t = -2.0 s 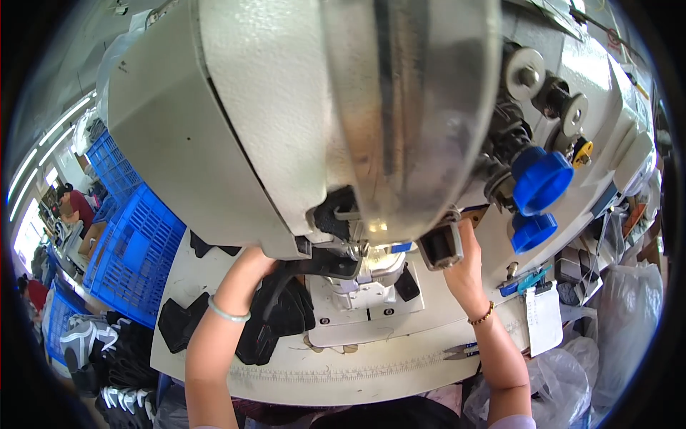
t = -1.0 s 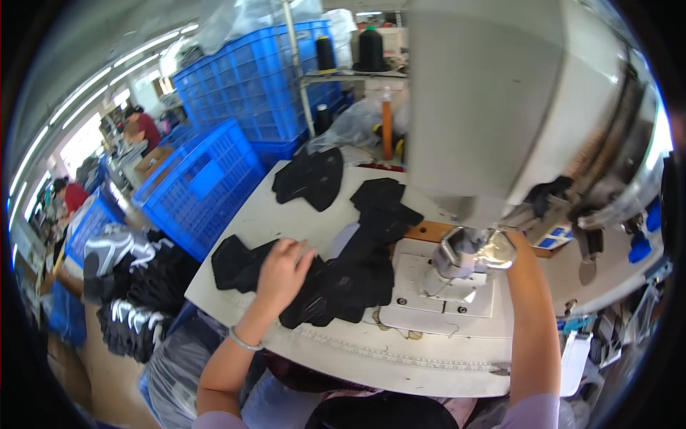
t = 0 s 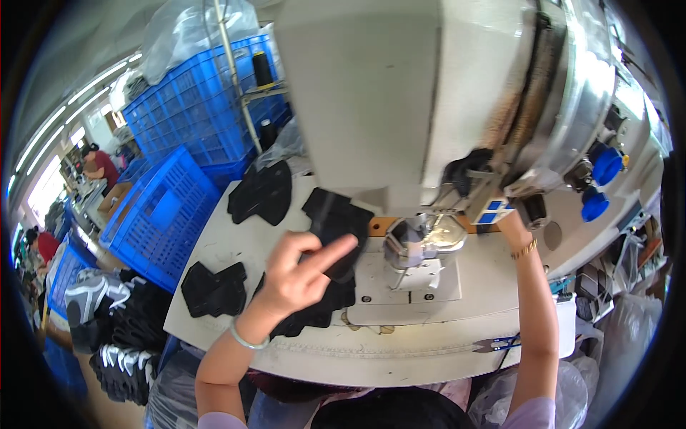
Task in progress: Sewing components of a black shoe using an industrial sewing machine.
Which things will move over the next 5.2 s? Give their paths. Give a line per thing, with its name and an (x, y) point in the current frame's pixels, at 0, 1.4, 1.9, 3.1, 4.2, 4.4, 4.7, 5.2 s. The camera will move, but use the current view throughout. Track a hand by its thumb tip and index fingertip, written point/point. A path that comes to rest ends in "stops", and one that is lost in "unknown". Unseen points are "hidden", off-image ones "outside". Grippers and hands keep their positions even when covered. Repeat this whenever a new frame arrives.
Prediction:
black shoe side panel: (339, 231) (393, 274) (393, 278) (394, 273) (394, 264) (393, 260) (393, 264) (393, 257)
black and grey shoe piece with strap: hidden (426, 295) (423, 302) (416, 299) (413, 290) (407, 301) (406, 304) (415, 304)
left hand: (311, 266)/(342, 240) (383, 284)/(419, 261) unknown
right hand: (486, 182)/(484, 180) (440, 285)/(435, 263) (443, 288)/(434, 269) (439, 283)/(429, 269) (420, 279)/(424, 273) (425, 271)/(415, 271) (423, 275)/(413, 274) (425, 276)/(420, 274)

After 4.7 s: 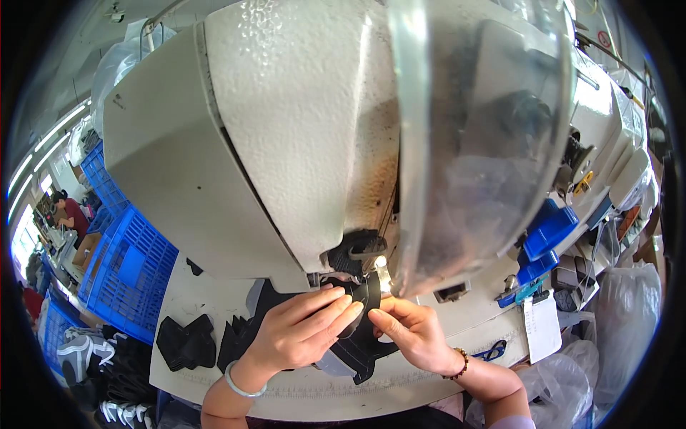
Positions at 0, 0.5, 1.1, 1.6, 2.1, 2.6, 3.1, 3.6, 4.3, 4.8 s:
black shoe side panel: (341, 306) (340, 299) (341, 298) (312, 288) (311, 287) (297, 289) (301, 288) (310, 283) (304, 289) (304, 286)
black and grey shoe piece with strap: (359, 345) (368, 344) (380, 340) (379, 333) (378, 331) (381, 331) (378, 328) (370, 325) (370, 311) (370, 310)
left hand: (337, 319)/(358, 305) (339, 310)/(354, 294) (345, 314)/(356, 294) (338, 316)/(353, 308) (337, 316)/(355, 307) (342, 316)/(358, 309) (334, 330)/(355, 307) (336, 304)/(336, 292) (337, 304)/(348, 291) (334, 324)/(356, 307)
right hand: (370, 316)/(362, 314) (373, 316)/(370, 313) (383, 308)/(378, 306) (414, 276)/(412, 276) (444, 198)/(447, 196) (441, 190)/(444, 187) (476, 241)/(475, 232) (449, 299)/(435, 307) (395, 318)/(373, 297) (389, 314)/(378, 296)

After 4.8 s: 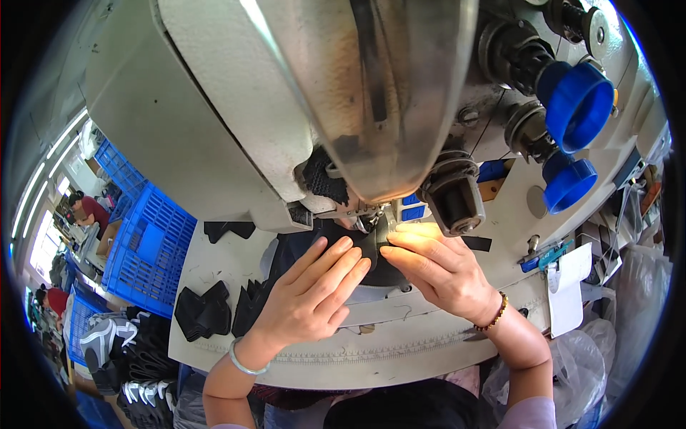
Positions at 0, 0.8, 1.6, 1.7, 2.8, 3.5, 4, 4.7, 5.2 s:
black shoe side panel: (311, 241) (308, 248) (301, 255) (303, 254) (264, 242) (249, 268) (259, 282) (340, 285) (363, 297)
black and grey shoe piece with strap: (382, 266) (386, 285) (390, 278) (392, 278) (396, 248) (396, 246) (392, 238) (392, 224) (392, 221)
left hand: (344, 283)/(367, 263) (348, 279)/(366, 262) (346, 271)/(363, 250) (345, 268)/(362, 247) (328, 261)/(349, 239) (333, 281)/(352, 243) (340, 293)/(361, 248) (326, 237)/(312, 265) (346, 266)/(334, 280)

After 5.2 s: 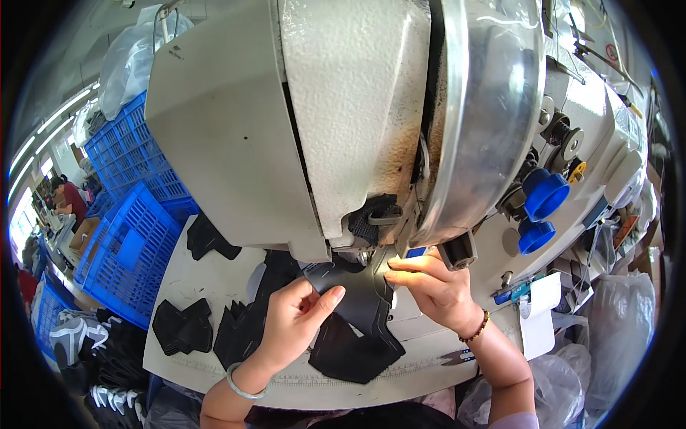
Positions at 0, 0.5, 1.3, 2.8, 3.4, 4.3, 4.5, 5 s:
black shoe side panel: (354, 322) (355, 345) (364, 347) (292, 290) (288, 285) (294, 283) (294, 283) (313, 273)
left hand: (339, 293)/(326, 306) (349, 311)/(361, 287) (355, 299)/(368, 282) (347, 305)/(359, 282) (344, 301)/(357, 282) (338, 296)/(354, 269) (336, 295)/(354, 269) (315, 271)/(325, 257)
right hand: (410, 285)/(389, 276) (411, 278)/(387, 274) (406, 275)/(395, 267) (413, 282)/(383, 269) (419, 286)/(384, 270) (415, 276)/(398, 265) (418, 275)/(396, 262) (479, 230)/(470, 214)

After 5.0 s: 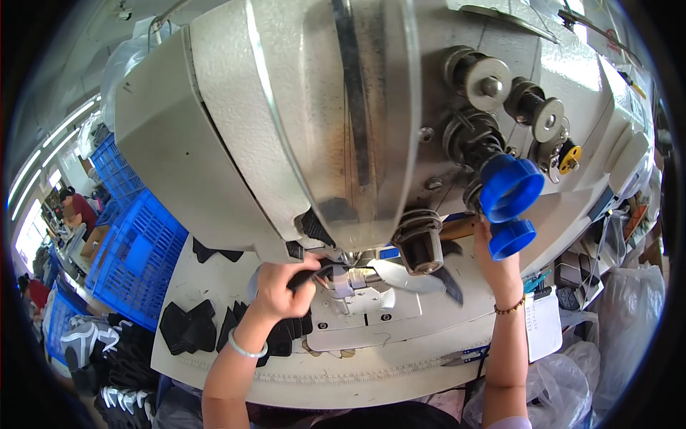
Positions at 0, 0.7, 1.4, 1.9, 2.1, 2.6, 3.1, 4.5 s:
curved black shoe piece with white patch and strap: (423, 279) (405, 303) (397, 292) (398, 290) (399, 290) (402, 293) (397, 294) (406, 308)
black shoe side panel with logo: (211, 251) (211, 251) (211, 251) (211, 251) (211, 251) (215, 231) (215, 232) (339, 318)
left hand: (309, 271)/(317, 257) (204, 282)/(205, 277) (241, 339)/(230, 331) (211, 332)/(199, 323) (225, 280)/(217, 271) (243, 241)/(233, 229) (232, 246)/(229, 230) (326, 322)/(360, 297)
right hand: (479, 226)/(468, 209) (420, 297)/(390, 275) (425, 291)/(381, 274) (426, 291)/(385, 272) (428, 291)/(387, 273) (421, 298)/(385, 278) (417, 300)/(384, 280) (437, 310)/(383, 280)

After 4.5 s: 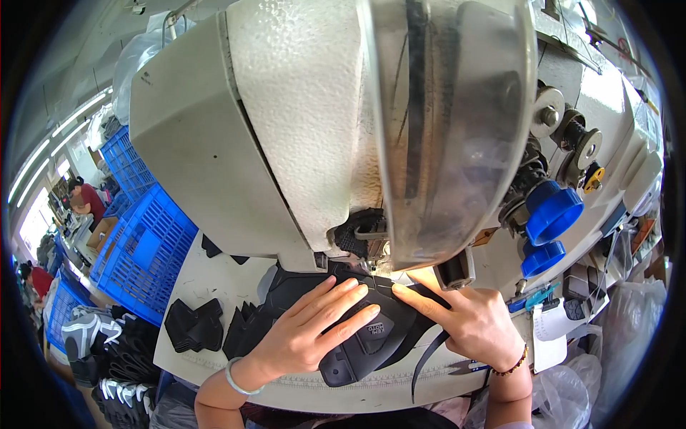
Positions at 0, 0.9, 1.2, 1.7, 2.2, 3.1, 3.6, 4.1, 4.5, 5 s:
curved black shoe piece with white patch and strap: (420, 316) (418, 319) (416, 322) (415, 321) (412, 314) (413, 326) (416, 335) (415, 350) (406, 341) (405, 330)
black shoe side panel with logo: (359, 327) (361, 323) (361, 322) (359, 320) (356, 312) (341, 297) (349, 294) (338, 299) (334, 292) (339, 286)
left hand: (339, 328)/(375, 305) (341, 318)/(375, 290) (346, 318)/(375, 293) (347, 320)/(376, 291) (337, 340)/(368, 285) (353, 313)/(366, 293) (354, 326)/(370, 302) (351, 312)/(370, 307) (343, 305)/(364, 300) (333, 297)/(356, 281)
right hand: (450, 319)/(399, 289) (452, 313)/(402, 283) (451, 319)/(405, 288) (446, 318)/(400, 282) (446, 322)/(407, 290) (397, 314)/(401, 282) (393, 308)/(385, 291) (410, 297)/(426, 261) (405, 294)/(409, 284) (408, 288)/(407, 281)

